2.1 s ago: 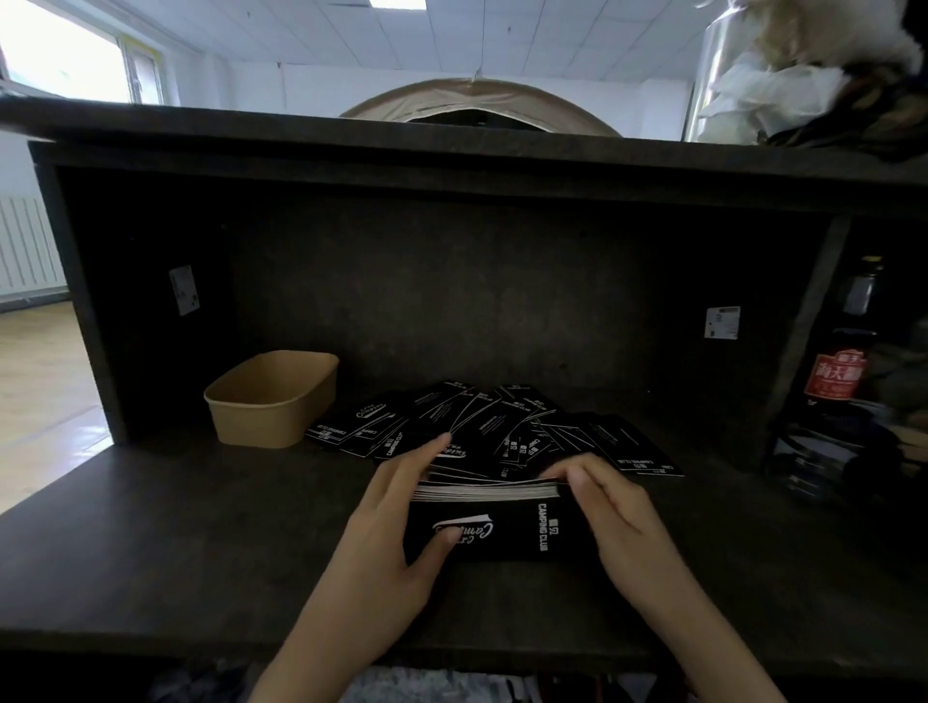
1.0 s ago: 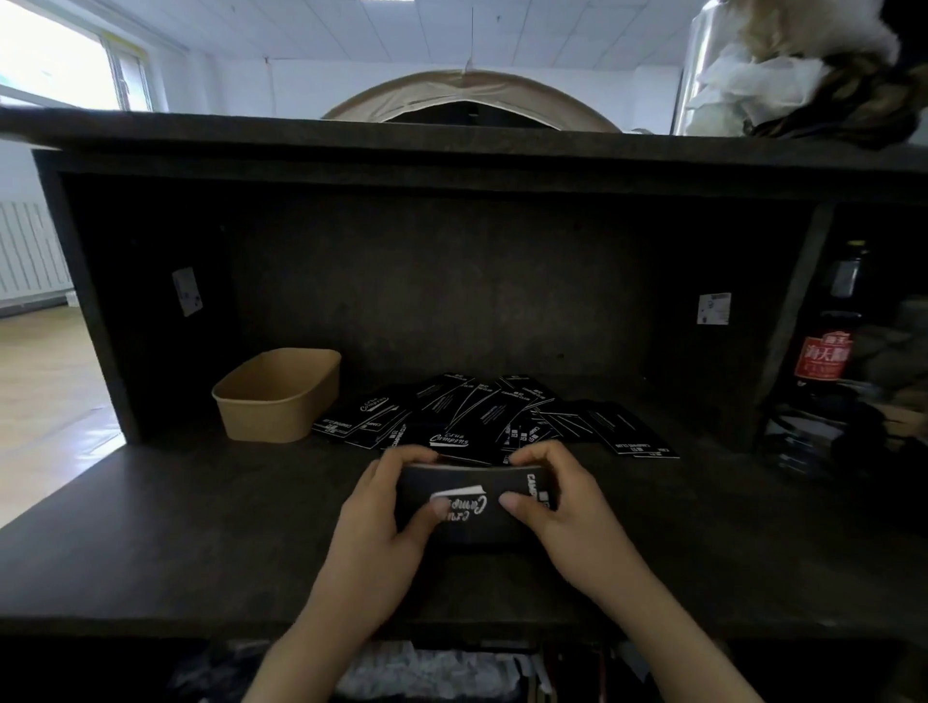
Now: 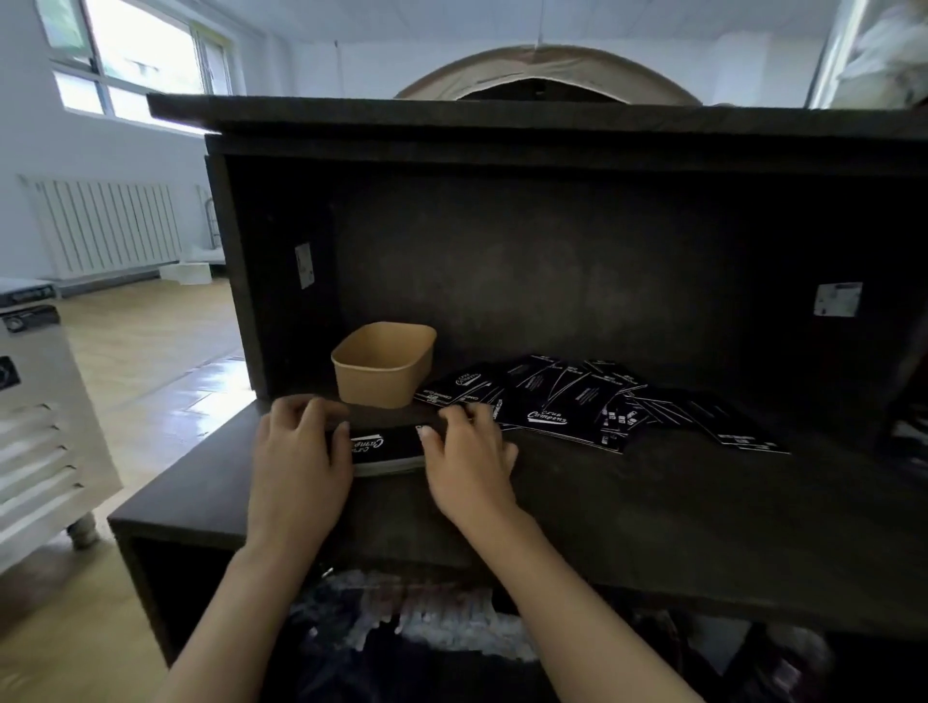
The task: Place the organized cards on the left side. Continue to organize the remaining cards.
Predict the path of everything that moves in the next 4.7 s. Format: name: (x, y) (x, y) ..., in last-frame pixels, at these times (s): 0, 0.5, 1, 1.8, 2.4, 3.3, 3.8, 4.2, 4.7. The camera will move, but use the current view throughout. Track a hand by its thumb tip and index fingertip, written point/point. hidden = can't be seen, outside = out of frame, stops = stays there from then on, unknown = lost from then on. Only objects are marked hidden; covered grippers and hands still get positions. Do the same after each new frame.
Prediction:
stack of black cards: (732, 423) (712, 418) (717, 451) (646, 496) (640, 493) (641, 466) (650, 477) (659, 467) (701, 429)
left hand: (344, 428)/(342, 414) (586, 470)/(596, 448) (605, 493)/(619, 463) (667, 533)/(628, 467) (597, 489)/(625, 473) (591, 462)/(604, 455) (590, 465)/(595, 454) (577, 439)/(593, 442) (593, 433)/(592, 400)
right hand: (426, 423)/(440, 403) (688, 441)/(709, 404) (678, 495)/(662, 460) (715, 499)/(670, 454) (676, 509)/(655, 448) (709, 468)/(697, 453) (706, 483)/(716, 489) (715, 470)/(713, 474) (761, 455)/(750, 444)

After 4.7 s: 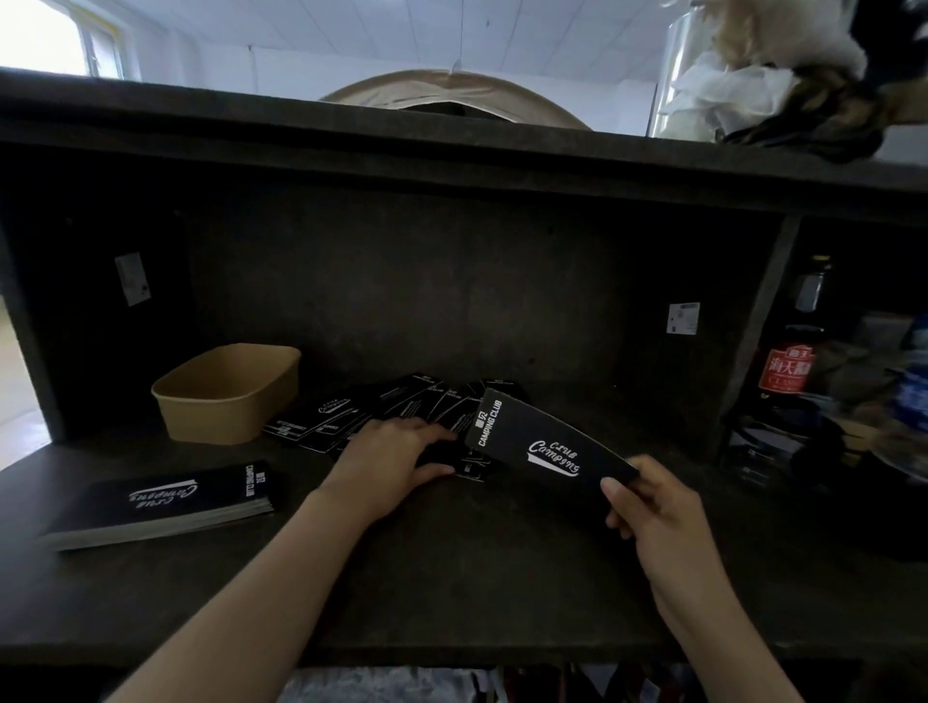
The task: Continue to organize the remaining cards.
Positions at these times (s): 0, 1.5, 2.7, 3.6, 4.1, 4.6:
stack of black cards: (551, 452) (504, 524) (516, 502) (504, 514) (477, 502) (426, 495)
left hand: (453, 461)/(457, 424) (419, 473)/(456, 446) (406, 438)/(403, 413) (445, 434)/(490, 435) (444, 497)/(458, 480) (389, 493)/(394, 481)
right hand: (604, 477)/(594, 466) (557, 507)/(546, 476) (559, 504)/(553, 504) (551, 503)/(542, 466) (506, 523)/(499, 496) (483, 461)/(467, 423)

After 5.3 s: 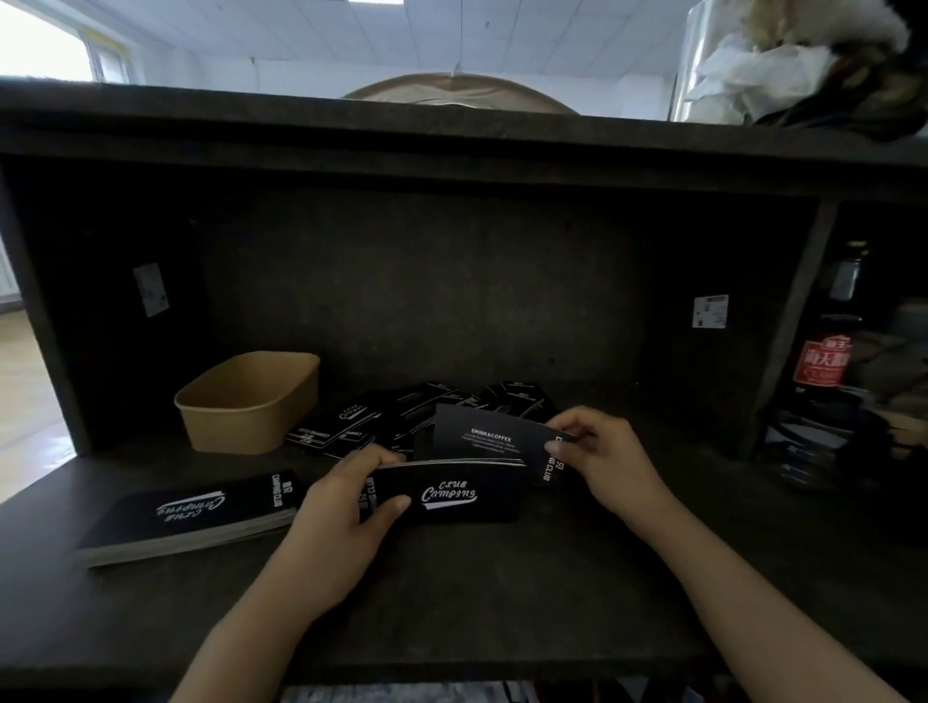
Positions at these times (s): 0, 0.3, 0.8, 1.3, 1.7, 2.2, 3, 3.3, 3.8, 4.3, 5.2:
stack of black cards: (445, 491) (454, 495) (459, 501) (459, 500) (459, 504) (461, 503) (456, 495) (454, 499) (465, 504) stops
black printed card: hidden hidden (491, 458) (471, 455) hidden hidden hidden hidden hidden hidden hidden
black printed card: hidden hidden hidden hidden hidden (499, 452) (478, 444) hidden hidden hidden hidden
black printed card: hidden hidden hidden hidden hidden hidden hidden hidden (514, 452) (489, 453) hidden
left hand: (408, 495)/(417, 469) (423, 502)/(424, 404) (423, 504)/(443, 465) (424, 510)/(423, 408) (426, 510)/(445, 471) (426, 510)/(443, 475) (420, 511)/(396, 394) (416, 504)/(435, 445) (433, 510)/(450, 470) (426, 510)/(414, 399) (427, 510)/(440, 482)
right hand: (542, 450)/(540, 433) (522, 459)/(504, 469) (516, 482)/(507, 443) (528, 439)/(525, 450) (527, 456)/(524, 428) (527, 470)/(538, 438) (552, 443)/(541, 432) (521, 443)/(500, 460) (535, 481)/(543, 437) (538, 430)/(528, 439) (526, 480)/(517, 424)

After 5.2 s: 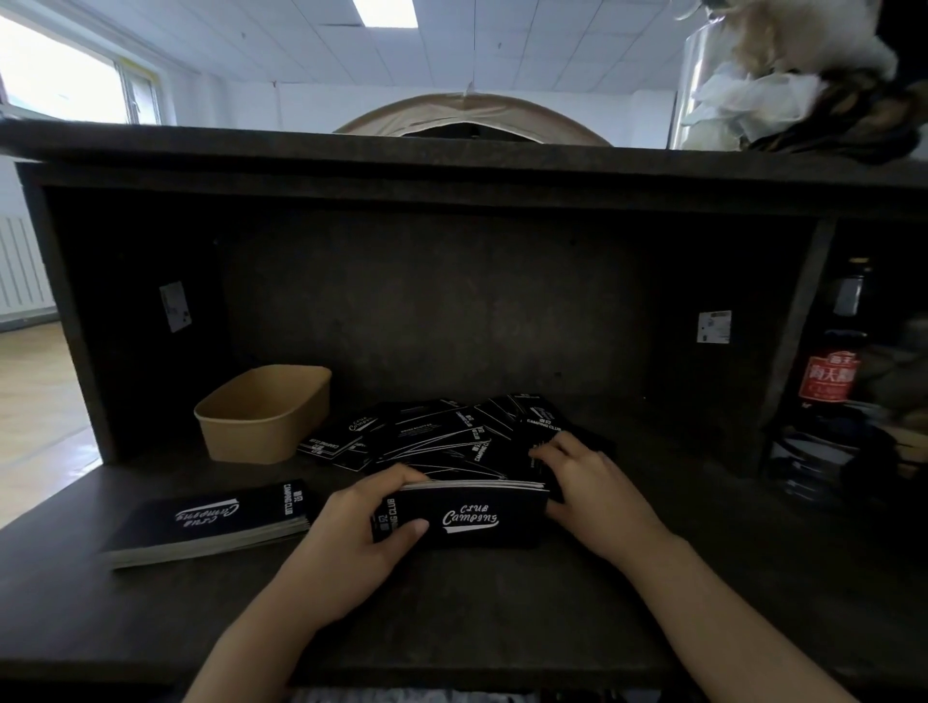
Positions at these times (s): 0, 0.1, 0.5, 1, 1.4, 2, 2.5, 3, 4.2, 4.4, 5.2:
stack of black cards: (465, 515) (467, 515) (467, 514) (467, 513) (468, 516) (465, 520) (469, 520) (468, 518) (164, 414) (137, 430) (180, 507)
black printed card: hidden hidden (549, 432) (568, 413) hidden hidden hidden hidden hidden hidden hidden
black printed card: hidden hidden hidden hidden hidden hidden (503, 461) (527, 455) hidden hidden hidden
left hand: (430, 520)/(443, 492) (431, 521)/(443, 493) (432, 517)/(445, 492) (431, 523)/(417, 416) (433, 523)/(458, 470) (432, 517)/(451, 482) (436, 522)/(453, 486) (432, 523)/(433, 427) (160, 425)/(172, 380) (141, 445)/(154, 406) (183, 547)/(195, 501)
right hand: (530, 493)/(521, 437) (531, 494)/(521, 433) (525, 490)/(517, 440) (614, 413)/(610, 383) (535, 456)/(520, 441) (539, 500)/(525, 465) (537, 505)/(517, 462) (589, 424)/(573, 421) (277, 406)/(259, 373) (256, 420)/(245, 400) (252, 534)/(258, 492)

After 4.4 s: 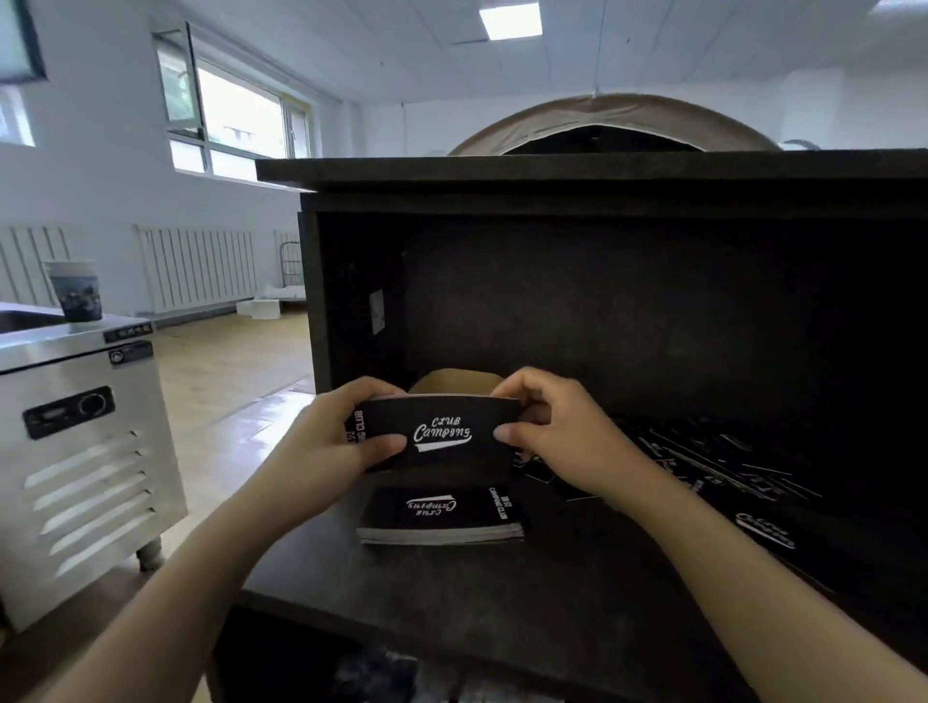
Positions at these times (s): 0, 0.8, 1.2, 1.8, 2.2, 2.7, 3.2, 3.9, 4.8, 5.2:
stack of black cards: (436, 432) (444, 502) (477, 508) stops
thin stack of black cards: hidden hidden hidden (753, 566) (672, 533) (702, 559) (757, 603) (795, 556) stops
black printed card: hidden hidden hidden hidden (721, 502) (772, 533) hidden hidden hidden hidden
left hand: (402, 440)/(415, 407) (426, 536)/(429, 494) (521, 502)/(521, 466) (688, 572)/(699, 507) (613, 511)/(637, 501) (643, 546)/(663, 522) (692, 571)/(737, 519) (624, 474)/(604, 442) (643, 489)/(627, 442) (655, 508)/(634, 456)
right hand: (491, 428)/(487, 408) (474, 533)/(478, 494) (627, 525)/(633, 449) (792, 610)/(781, 528) (741, 553)/(723, 514) (799, 582)/(826, 538) (785, 570)/(742, 565) (837, 564)/(850, 571) (840, 564)/(841, 567) (837, 566)/(839, 566)

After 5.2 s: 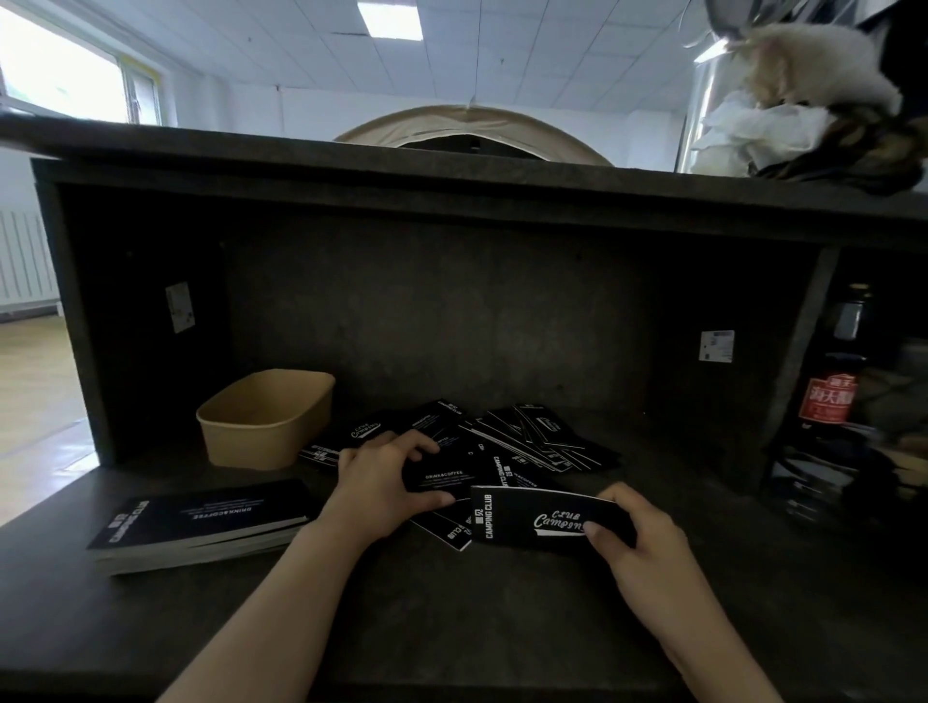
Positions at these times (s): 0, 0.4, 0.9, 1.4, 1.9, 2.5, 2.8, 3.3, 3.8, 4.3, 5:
thin stack of black cards: (551, 520) (551, 521) (536, 526) (534, 528) (535, 529) (492, 536) (499, 542) (514, 541) (529, 532) (537, 555) (547, 531)
black printed card: (447, 473) (483, 470) hidden hidden hidden hidden hidden hidden hidden hidden hidden
black printed card: hidden hidden hidden hidden hidden hidden hidden hidden hidden (476, 501) (467, 483)
left hand: (455, 492)/(442, 444) (459, 471)/(480, 451) (472, 431)/(492, 449) (455, 501)/(444, 451) (531, 513)/(542, 502) (457, 540)/(460, 515) (464, 538)/(473, 521) (487, 537)/(480, 456) (439, 470)/(462, 472) (446, 504)/(441, 457) (428, 483)/(436, 463)
right hand: (581, 522)/(579, 522) (580, 523)/(580, 505) (562, 528)/(569, 526) (564, 527)/(568, 524) (554, 534)/(554, 521) (565, 527)/(561, 509) (574, 542)/(586, 510) (538, 516)/(527, 518) (555, 531)/(565, 547) (564, 554)/(592, 572) (572, 548)/(585, 553)

